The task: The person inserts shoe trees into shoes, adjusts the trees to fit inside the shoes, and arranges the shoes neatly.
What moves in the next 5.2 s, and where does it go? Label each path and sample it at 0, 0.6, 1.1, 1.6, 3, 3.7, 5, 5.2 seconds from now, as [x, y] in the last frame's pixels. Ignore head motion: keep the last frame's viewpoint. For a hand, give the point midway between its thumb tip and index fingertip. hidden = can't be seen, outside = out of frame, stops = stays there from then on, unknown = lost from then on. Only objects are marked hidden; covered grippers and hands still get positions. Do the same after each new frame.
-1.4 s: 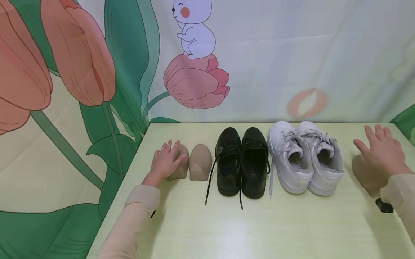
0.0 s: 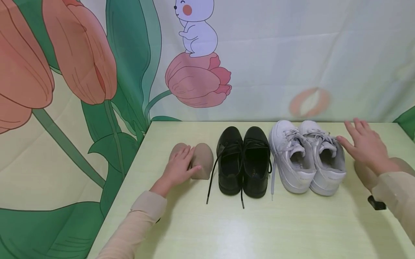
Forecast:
small beige shoe tree: [202, 160] [202, 160] [202, 160] [202, 160] [203, 161] [202, 161] [205, 153] [206, 153]
left hand: [194, 153] [198, 158] [200, 160] [201, 158] [199, 161] [199, 162] [200, 156] [201, 156]
right hand: [322, 129] [317, 129] [312, 130] [308, 131] [290, 134] [280, 137] [267, 143] [265, 144]

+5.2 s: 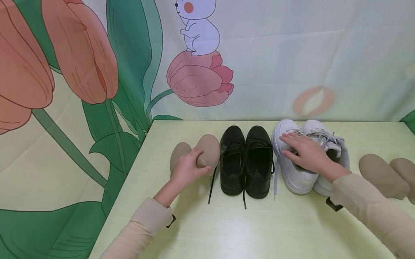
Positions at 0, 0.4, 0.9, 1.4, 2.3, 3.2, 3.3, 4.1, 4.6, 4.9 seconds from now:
small beige shoe tree: [207, 153] [211, 153] [216, 155] [223, 159] [231, 164] [245, 171] [246, 171] [253, 170] [256, 170] [258, 170]
left hand: [203, 156] [206, 156] [210, 158] [214, 160] [222, 164] [232, 170] [233, 170] [239, 169] [243, 168] [245, 167]
right hand: [268, 144] [265, 144] [260, 145] [254, 145] stops

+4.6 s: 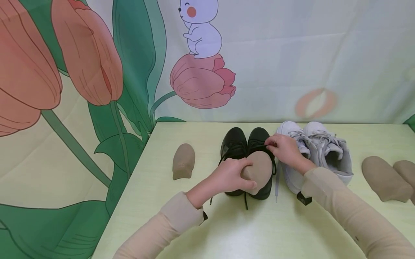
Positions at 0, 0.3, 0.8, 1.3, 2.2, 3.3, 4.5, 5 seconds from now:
small beige shoe tree: [257, 171] [259, 171] [261, 169] [262, 168] [261, 168] [262, 166] [266, 163] [263, 159]
left hand: [245, 169] [247, 168] [249, 169] [251, 166] [250, 165] [250, 167] [256, 157] [256, 151]

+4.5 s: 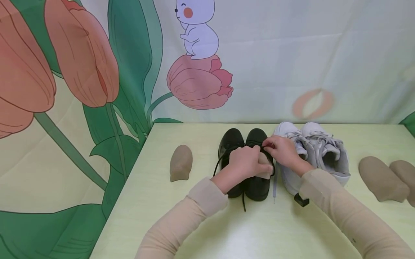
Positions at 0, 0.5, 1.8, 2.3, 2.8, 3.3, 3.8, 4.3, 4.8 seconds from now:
left hand: [253, 158] [253, 153] [252, 149] [253, 149] [253, 149] [253, 149] [253, 152] stops

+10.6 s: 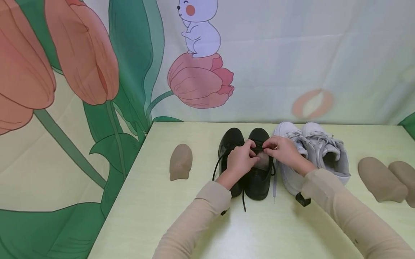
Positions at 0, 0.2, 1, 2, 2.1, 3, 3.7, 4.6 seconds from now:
left hand: [248, 150] [246, 150] [232, 151] [211, 151] [209, 151] [199, 153] [192, 155] [183, 159]
right hand: [252, 147] [252, 146] [250, 145] [244, 144] [243, 144] [235, 147] stops

